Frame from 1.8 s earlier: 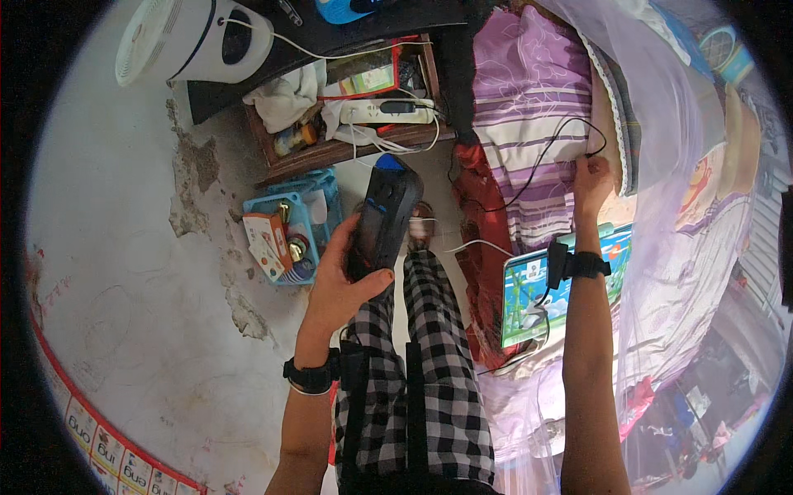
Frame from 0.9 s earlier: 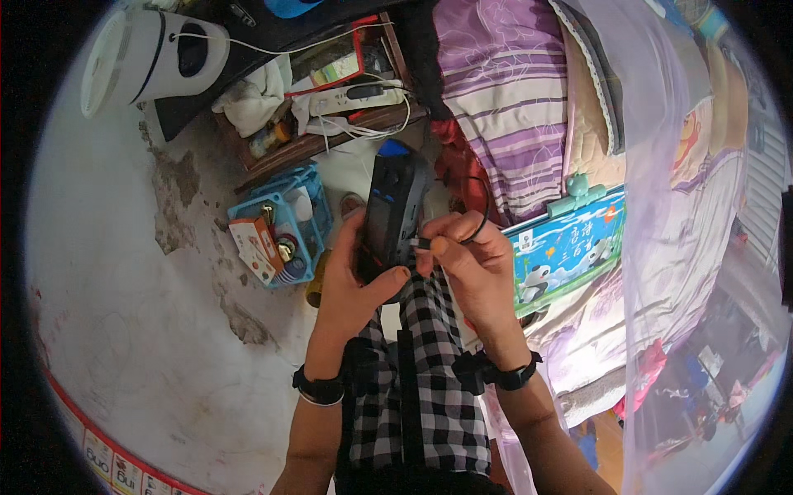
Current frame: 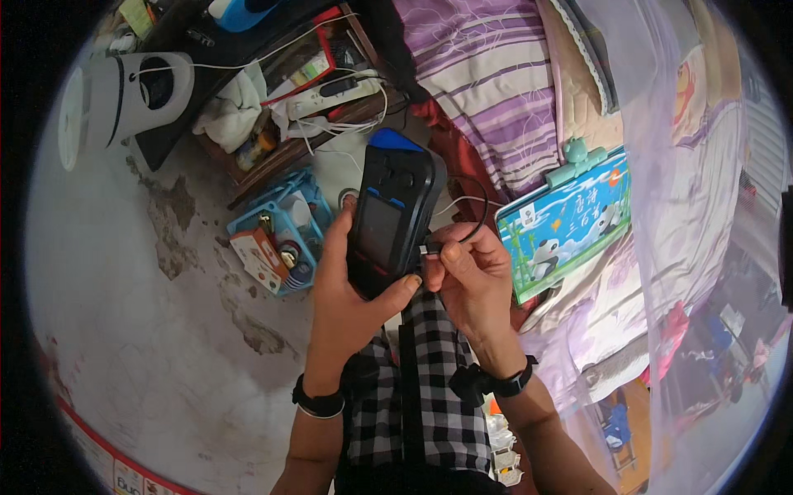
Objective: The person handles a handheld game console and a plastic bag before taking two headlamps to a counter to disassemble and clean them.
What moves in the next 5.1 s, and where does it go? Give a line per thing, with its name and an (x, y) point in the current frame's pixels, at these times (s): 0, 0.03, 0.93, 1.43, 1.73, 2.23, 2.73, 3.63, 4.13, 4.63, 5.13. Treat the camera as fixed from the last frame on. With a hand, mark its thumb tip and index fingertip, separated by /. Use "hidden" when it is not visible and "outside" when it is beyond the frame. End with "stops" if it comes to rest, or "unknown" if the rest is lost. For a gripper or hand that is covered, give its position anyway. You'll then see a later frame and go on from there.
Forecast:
black handheld game console with blue and red ends: (392, 215) (393, 215) (405, 231) (402, 231) (407, 229) (434, 227) (449, 222) (468, 241) (482, 208) (528, 60) (523, 46)
long thin black charging cable: (483, 204) (484, 204) (500, 241) (500, 242) (500, 245) (513, 242) (521, 242) (512, 249) (522, 224) (460, 158) (460, 158)
left hand: (408, 277)/(359, 205) (408, 277)/(361, 207) (427, 281)/(370, 224) (434, 281)/(383, 229) (431, 282)/(386, 230) (443, 281)/(400, 229) (456, 279)/(413, 229) (460, 291)/(421, 239) (488, 263)/(445, 207) (322, 136)/(316, 127) (293, 76)/(310, 74)
right hand: (449, 247)/(449, 238) (450, 249)/(451, 242) (458, 248)/(458, 260) (458, 242)/(457, 251) (448, 251)/(453, 256) (463, 246)/(469, 254) (474, 245)/(478, 255) (484, 277)/(493, 274) (514, 277)/(498, 236) (538, 84)/(549, 90) (542, 78)/(546, 80)

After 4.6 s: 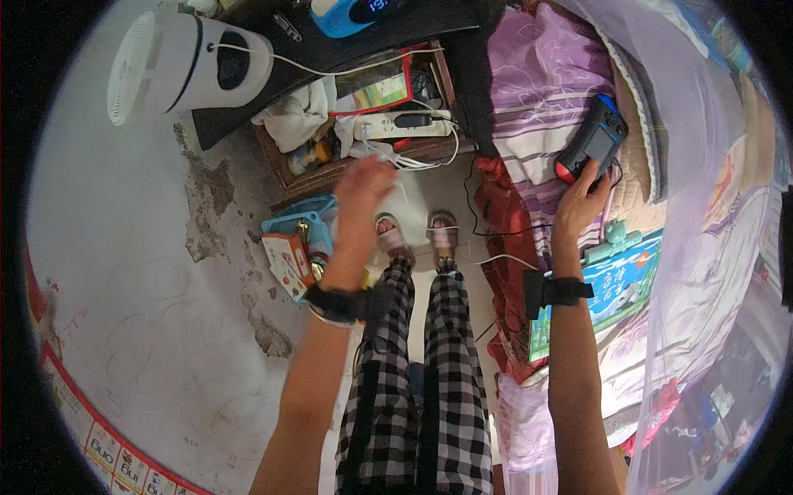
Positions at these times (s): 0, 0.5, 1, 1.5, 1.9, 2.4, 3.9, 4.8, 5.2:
short black USB cable: hidden hidden (424, 88) (326, 108) (273, 184) (353, 245) (319, 240) (290, 117) (304, 126)
left hand: (385, 169)/(379, 157) (362, 96)/(378, 98) (422, 99)/(413, 92) (309, 151)/(316, 153) (286, 208)/(296, 204) (359, 282)/(366, 276) (324, 236)/(345, 229) (289, 141)/(289, 140) (366, 102)/(378, 99)
right hand: (593, 163)/(600, 167) (598, 158)/(600, 159) (592, 157)/(601, 158) (595, 157)/(605, 157) (597, 162)/(600, 164) (406, 224)/(392, 204) (373, 305)/(371, 294) (527, 190)/(531, 165) (514, 185)/(528, 164)

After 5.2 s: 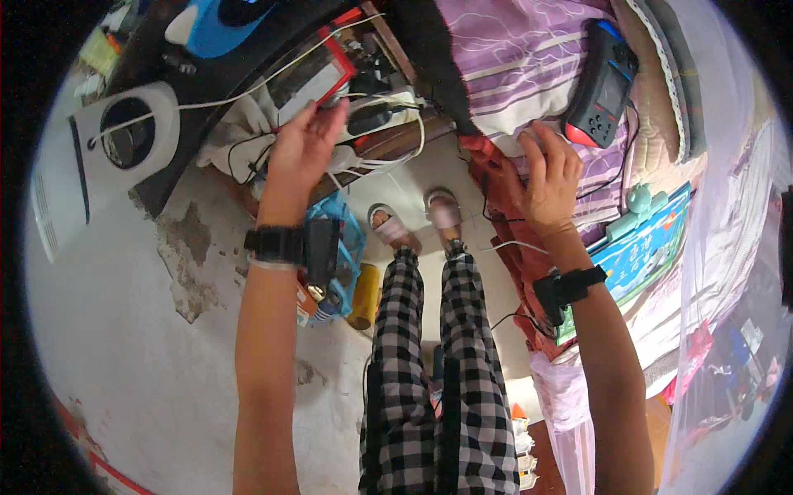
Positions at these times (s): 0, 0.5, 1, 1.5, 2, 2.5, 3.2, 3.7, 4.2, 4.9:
black USB cable: hidden hidden hidden hidden hidden (270, 152) (248, 255) (265, 211) (295, 257) (389, 301)
red-framed mirror: (312, 80) (247, 111) (246, 123) (244, 162) stops
left hand: (310, 103)/(325, 94) (227, 147)/(238, 141) (225, 161)/(232, 159) (224, 197)/(227, 204) (327, 68)/(330, 45) (251, 189)/(257, 184) (207, 308)/(225, 314) (248, 243)/(249, 239) (325, 305)/(328, 297) (357, 322)/(405, 317)
right hand: (514, 161)/(526, 134) (507, 163)/(521, 136) (508, 161)/(522, 132) (511, 161)/(526, 133) (510, 163)/(525, 135) (512, 165)/(528, 137) (518, 162)/(533, 133) (514, 159)/(529, 133) (511, 164)/(528, 134) (388, 318)/(381, 325)

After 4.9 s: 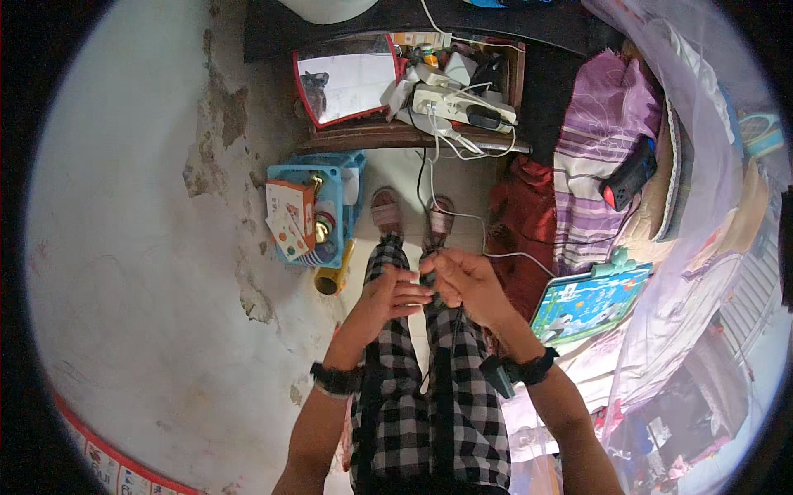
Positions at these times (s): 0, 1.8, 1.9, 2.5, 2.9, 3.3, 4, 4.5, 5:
black USB cable: (430, 254) (476, 287) (461, 280) (408, 243) (407, 228) (438, 258) (377, 244) (442, 236) (390, 62)
left hand: (387, 264)/(418, 279) (430, 278)/(443, 267) (429, 248)/(443, 241) (405, 267)/(416, 264) (393, 273)/(402, 264) (428, 253)/(434, 242) (376, 239)/(399, 250) (464, 263)/(456, 230) (406, 53)/(397, 53)
right hand: (441, 262)/(423, 269) (485, 279)/(477, 305) (472, 287)/(463, 311) (460, 212)/(431, 211) (426, 184)/(413, 184) (451, 284)/(442, 272) (410, 318)/(413, 273) (470, 215)/(455, 220) (558, 199)/(564, 182)

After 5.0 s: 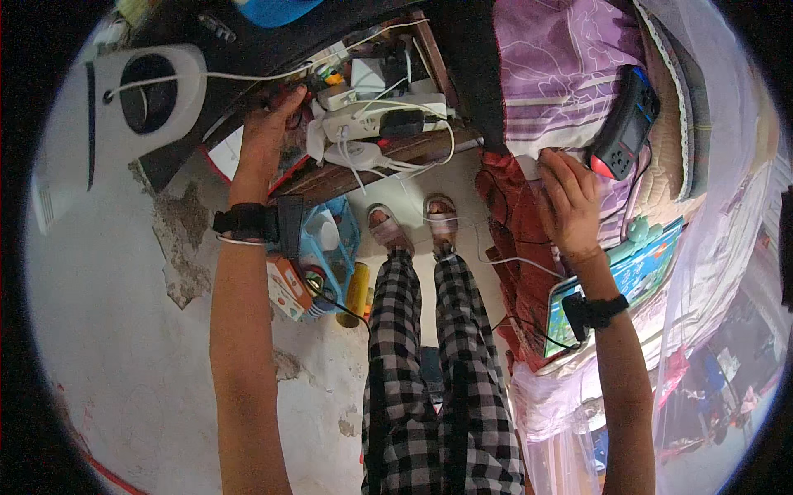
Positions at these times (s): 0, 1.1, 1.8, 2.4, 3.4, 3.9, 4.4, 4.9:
short white USB cable: hidden (408, 69) (388, 71) (372, 133) (348, 59) hidden hidden hidden
left hand: (300, 93)/(299, 92) (379, 108)/(371, 87) (388, 59)/(390, 57) (352, 120)/(368, 122) (357, 60)/(345, 51) (371, 76)/(373, 67) (356, 81)/(363, 54) (348, 83)/(358, 62)

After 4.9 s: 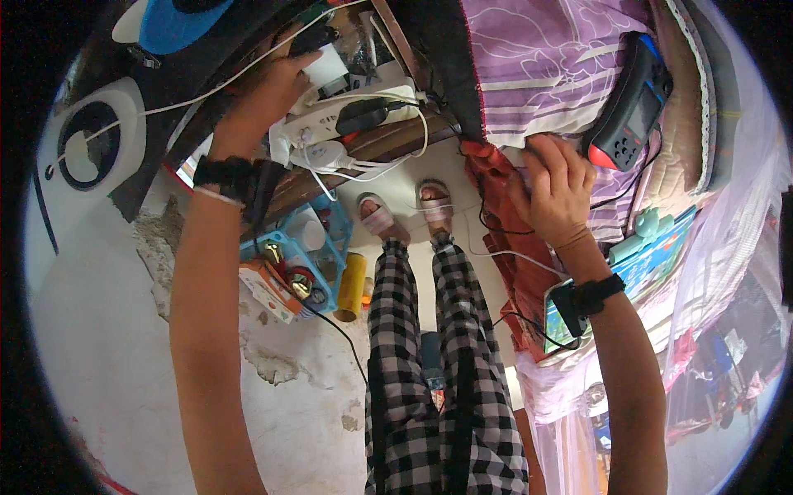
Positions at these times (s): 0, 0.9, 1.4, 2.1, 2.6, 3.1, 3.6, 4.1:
red-framed mirror: (198, 151) (198, 151) (198, 151) (198, 151) (198, 151) (198, 151) (243, 146) (223, 206)
white power strip with plugs: (353, 116) (361, 99) (350, 98) (339, 110) stops
left hand: (311, 77)/(320, 52) (333, 100)/(339, 74) (340, 80)/(342, 77) (298, 243)/(298, 232) (293, 233)/(283, 201) (283, 223)/(291, 207) (238, 184)/(230, 188) (204, 258)/(208, 256)

